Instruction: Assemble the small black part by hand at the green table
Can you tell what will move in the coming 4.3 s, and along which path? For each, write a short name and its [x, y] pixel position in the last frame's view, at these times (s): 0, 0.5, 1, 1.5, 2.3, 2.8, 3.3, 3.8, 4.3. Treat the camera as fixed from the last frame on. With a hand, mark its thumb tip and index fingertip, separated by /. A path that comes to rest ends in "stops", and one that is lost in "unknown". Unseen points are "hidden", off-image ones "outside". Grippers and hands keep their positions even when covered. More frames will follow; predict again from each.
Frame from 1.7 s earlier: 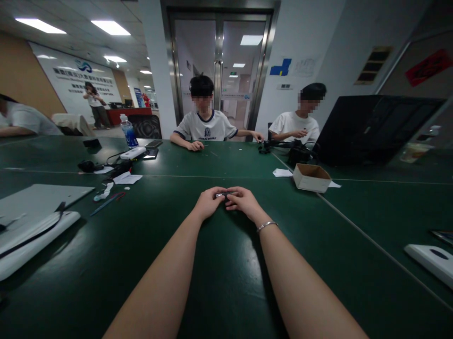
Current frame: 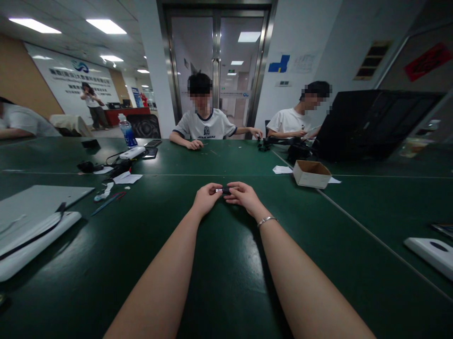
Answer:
left hand: [221, 192]/[222, 187] [222, 191]/[221, 189] [223, 191]/[220, 190] [222, 186]/[219, 191] [218, 185]/[219, 189] [214, 186]/[220, 188] [211, 185]/[216, 186] [217, 187]/[218, 185] [216, 186]/[220, 185]
right hand: [229, 190]/[228, 186] [229, 191]/[227, 185] [228, 192]/[227, 184] [228, 192]/[227, 185] [227, 192]/[226, 185] [224, 192]/[225, 186] [220, 193]/[222, 184] [225, 188]/[226, 185] [226, 187]/[227, 185]

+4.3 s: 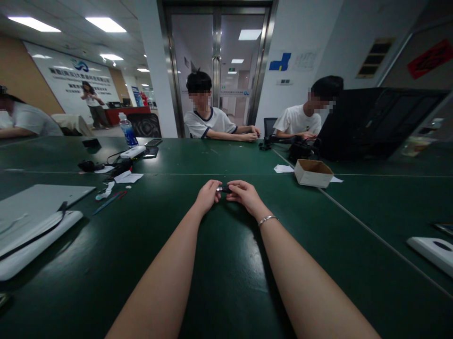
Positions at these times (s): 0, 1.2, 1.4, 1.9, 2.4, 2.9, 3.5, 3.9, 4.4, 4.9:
left hand: [218, 185]/[222, 184] [218, 186]/[222, 184] [219, 189]/[222, 183] [219, 186]/[224, 183] [219, 187]/[223, 183] [220, 186]/[225, 184] [223, 184]/[221, 193] [223, 183]/[222, 198] [227, 186]/[225, 194] [227, 187]/[225, 195]

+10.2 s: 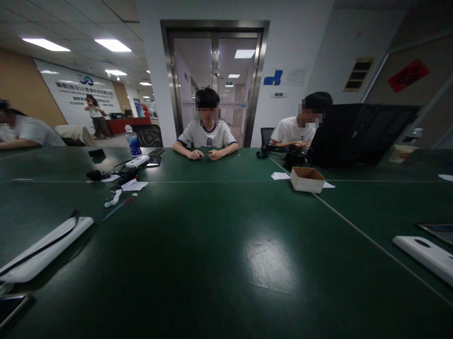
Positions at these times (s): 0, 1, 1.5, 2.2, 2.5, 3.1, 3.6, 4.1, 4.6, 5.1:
small black plastic part: hidden [238, 202] [231, 200] [230, 198] [230, 197] stops

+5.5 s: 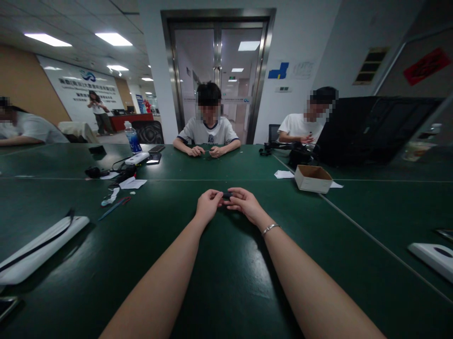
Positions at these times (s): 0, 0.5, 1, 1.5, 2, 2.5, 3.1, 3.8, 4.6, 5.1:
left hand: [224, 192]/[222, 195] [221, 190]/[221, 197] [218, 186]/[219, 199] [224, 191]/[223, 194] [224, 192]/[222, 200] [221, 189]/[219, 204] [223, 192]/[221, 195] [220, 191]/[221, 189] stops

